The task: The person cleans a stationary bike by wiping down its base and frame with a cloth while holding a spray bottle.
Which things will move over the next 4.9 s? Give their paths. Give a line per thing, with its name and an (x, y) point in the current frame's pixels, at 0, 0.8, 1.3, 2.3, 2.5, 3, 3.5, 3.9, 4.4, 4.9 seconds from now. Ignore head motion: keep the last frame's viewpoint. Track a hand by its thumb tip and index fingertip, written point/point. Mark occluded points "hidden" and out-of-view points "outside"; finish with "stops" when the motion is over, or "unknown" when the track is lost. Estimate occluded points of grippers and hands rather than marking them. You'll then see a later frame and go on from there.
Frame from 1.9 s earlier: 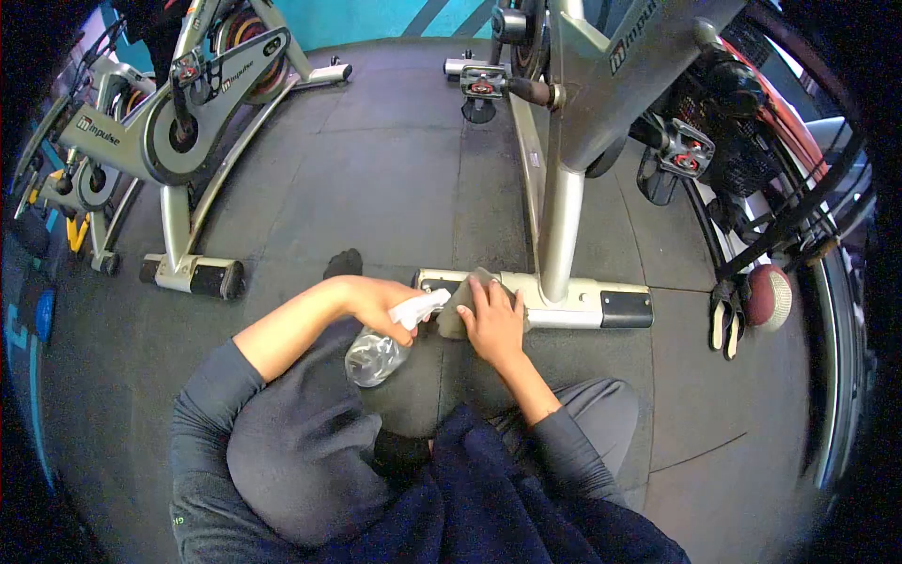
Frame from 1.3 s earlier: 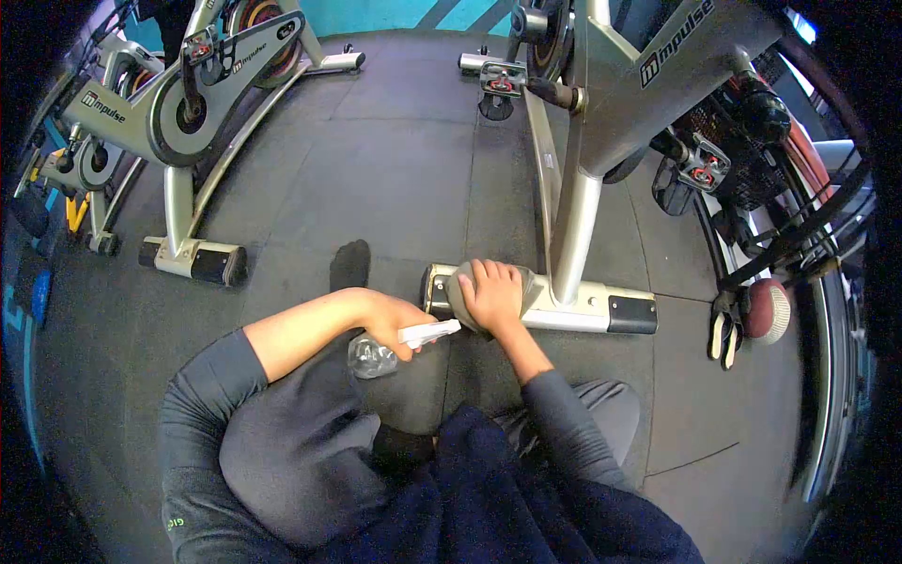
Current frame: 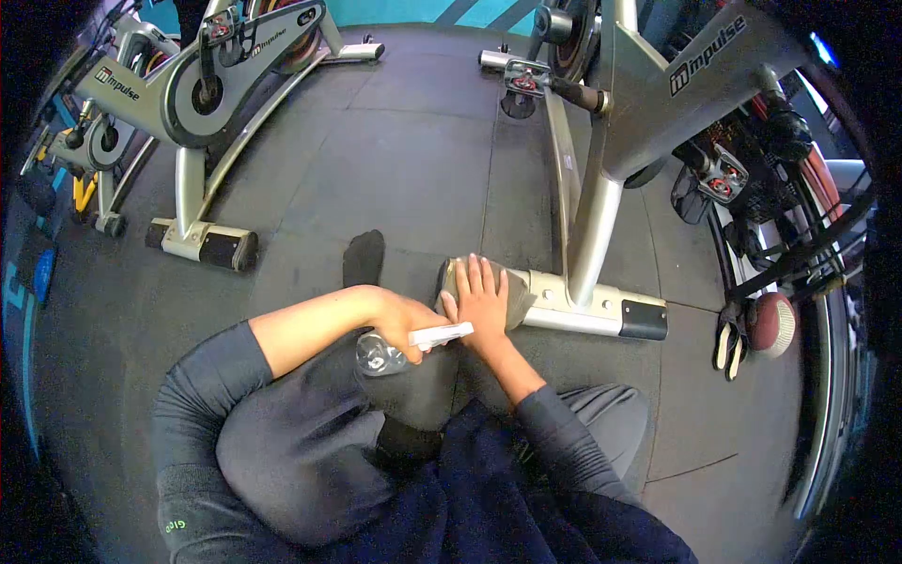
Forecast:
clear spray bottle with white nozzle: (390, 352) (393, 351) (411, 358) (424, 355) (424, 351) (428, 354) (403, 351) (395, 355) stops
gray cleaning cloth: (488, 295) (484, 296) (513, 294) (520, 291) (522, 292) (522, 302) (512, 290) (494, 294) (482, 283) (484, 289)
left hand: (415, 366)/(448, 345) (416, 366)/(453, 342) (432, 375)/(461, 356) (444, 372)/(468, 355) (446, 366)/(469, 348) (452, 373)/(480, 356) (423, 369)/(453, 353) (416, 370)/(449, 353) stops
right hand: (446, 293)/(461, 259) (445, 303)/(459, 267) (493, 261)/(506, 251) (489, 259)/(510, 259) (492, 267)/(506, 260) (478, 302)/(506, 269) (475, 272)/(489, 260) (445, 295)/(466, 263) (442, 267)/(456, 263) (432, 282)/(452, 253)

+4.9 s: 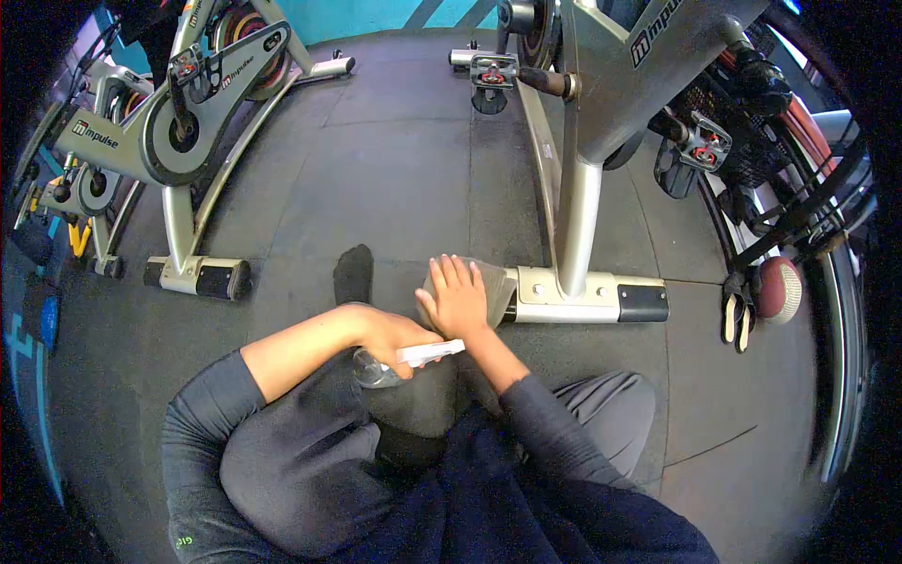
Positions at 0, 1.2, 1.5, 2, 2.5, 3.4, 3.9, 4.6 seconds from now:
clear spray bottle with white nozzle: (385, 368) (407, 368) (422, 363) (428, 367) (434, 363) stops
gray cleaning cloth: (472, 292) (501, 289) (508, 292) (513, 298) (518, 296) (518, 290) (536, 303) (526, 293)
left hand: (406, 382)/(440, 361) (430, 385)/(460, 366) (446, 380)/(477, 360) (451, 386)/(481, 370) stops
right hand: (419, 290)/(436, 259) (475, 260)/(489, 264) (478, 279)/(489, 259) (475, 280)/(500, 257) (485, 299)/(500, 268) (501, 261)/(516, 265) (512, 303)/(536, 276) (506, 269)/(519, 261)

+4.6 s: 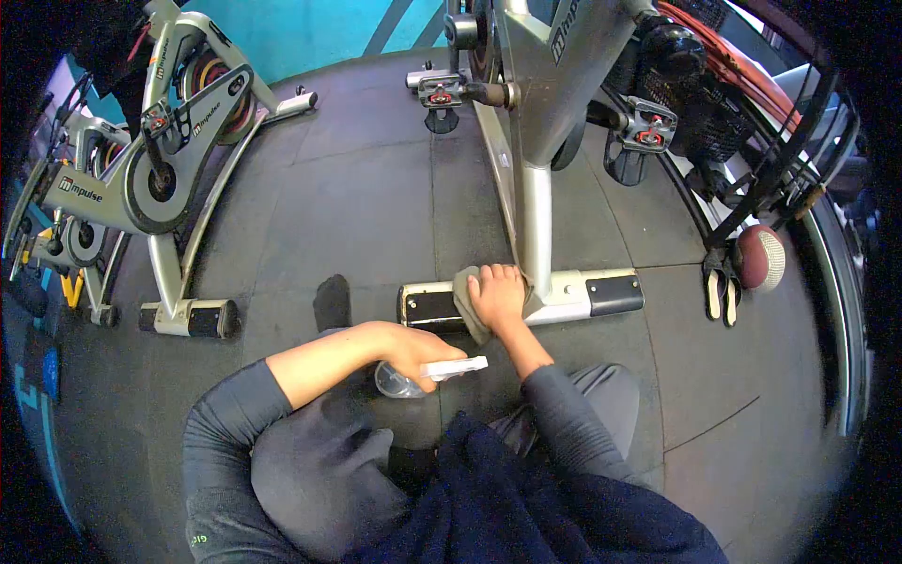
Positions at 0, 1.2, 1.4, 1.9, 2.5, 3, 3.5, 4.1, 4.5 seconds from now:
clear spray bottle with white nozzle: (409, 378) (401, 378) (402, 378) (402, 379) (392, 378) (367, 385) stops
gray cleaning cloth: (493, 300) (494, 299) (503, 306) (496, 302) (491, 301) (473, 308) (468, 302) (447, 302) (445, 305)
left hand: (429, 395)/(457, 378) (422, 395)/(453, 375) (424, 394)/(455, 373) (424, 395)/(454, 376) (414, 392)/(444, 372) (389, 398)/(419, 378) stops
right hand: (470, 280)/(483, 271) (470, 278)/(481, 272) (479, 310)/(491, 281) (475, 282)/(489, 261) (468, 294)/(479, 274) (446, 302)/(455, 276) (438, 297)/(449, 274) (417, 278)/(431, 280) (411, 317)/(422, 284)

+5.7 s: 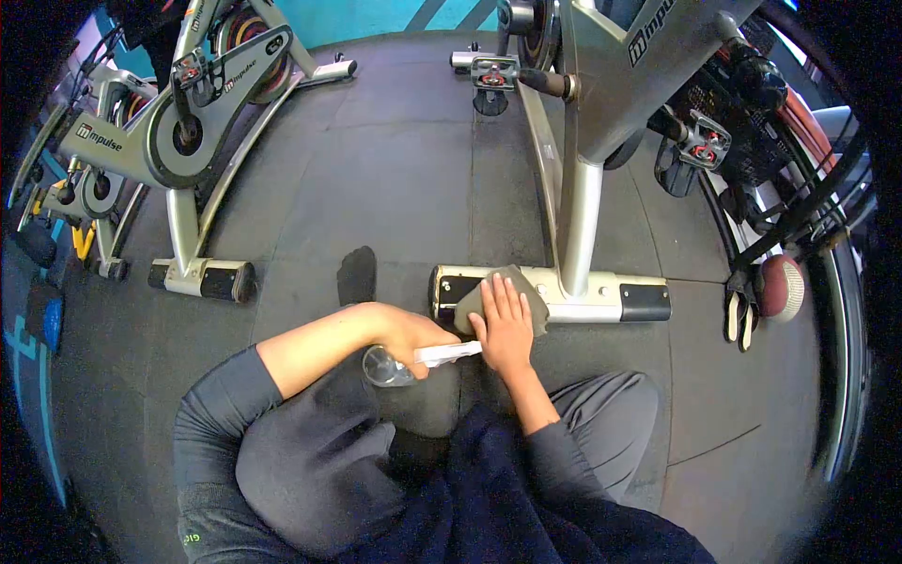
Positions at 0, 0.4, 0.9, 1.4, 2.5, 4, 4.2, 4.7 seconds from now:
gray cleaning cloth: (502, 302) (500, 289) (493, 299) (472, 285) (464, 285) (453, 275) (452, 287) (454, 278)
right hand: (474, 315)/(487, 281) (474, 261)/(488, 271) (462, 308)/(475, 276) (444, 258)/(454, 265) (427, 272)/(441, 261) (419, 309)/(424, 302) (421, 326)/(423, 320) (415, 301)/(427, 286)

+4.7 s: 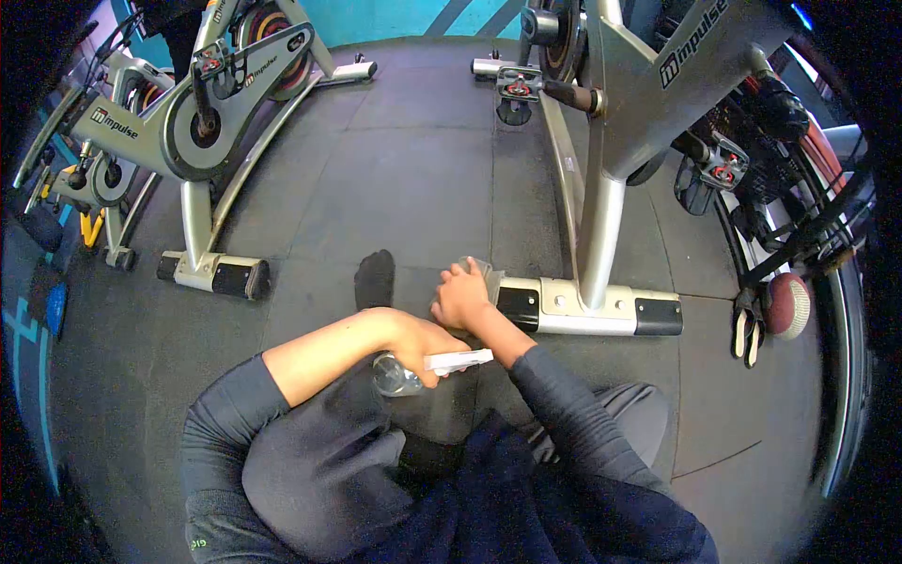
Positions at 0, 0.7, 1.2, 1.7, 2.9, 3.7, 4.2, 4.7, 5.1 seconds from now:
gray cleaning cloth: (475, 286) (467, 288) (507, 332) (626, 309) (517, 292) (490, 290) (500, 301) (519, 301) (525, 293)
right hand: (435, 308)/(447, 293) (438, 327)/(444, 322) (484, 352)/(494, 349) (603, 281)/(612, 271) (485, 284)/(495, 270) (453, 265)/(472, 267) (471, 307)/(483, 275) (496, 285)/(509, 262) (502, 279)/(503, 266)

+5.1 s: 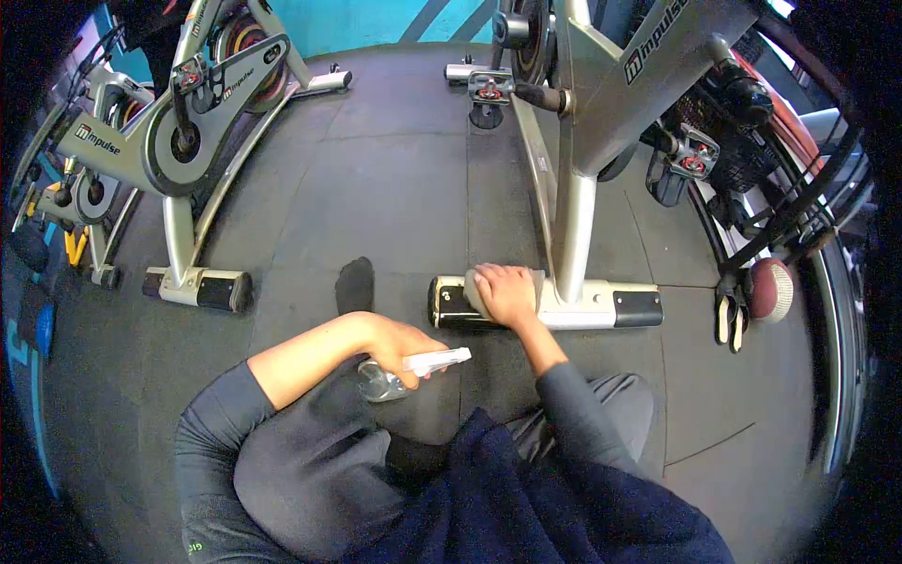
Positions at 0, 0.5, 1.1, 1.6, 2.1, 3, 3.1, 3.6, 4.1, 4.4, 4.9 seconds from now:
clear spray bottle with white nozzle: (389, 378) (393, 379) (392, 377) (392, 378) (389, 378) (393, 378) (392, 377) (407, 373) (418, 375) (426, 375) (436, 374)
gray cleaning cloth: (502, 292) (503, 308) (487, 290) (477, 309) (467, 289) (499, 291) (499, 289) (519, 312) (515, 290) (517, 289) (521, 297)
left hand: (413, 392)/(444, 373) (417, 393)/(450, 374) (414, 392)/(445, 374) (415, 391)/(449, 369) (411, 393)/(441, 373) (414, 392)/(446, 373) (414, 391)/(446, 372) (431, 393)/(467, 375) (438, 395)/(470, 379) (447, 393)/(481, 378) (457, 393)/(488, 379)
right hand: (479, 279)/(479, 267) (471, 329)/(479, 297) (455, 274)/(466, 277) (447, 343)/(452, 304) (427, 274)/(445, 279) (471, 269)/(483, 264) (468, 264)/(486, 274) (489, 336)/(507, 302) (495, 272)/(508, 276) (500, 275)/(508, 278) (502, 284)/(514, 270)

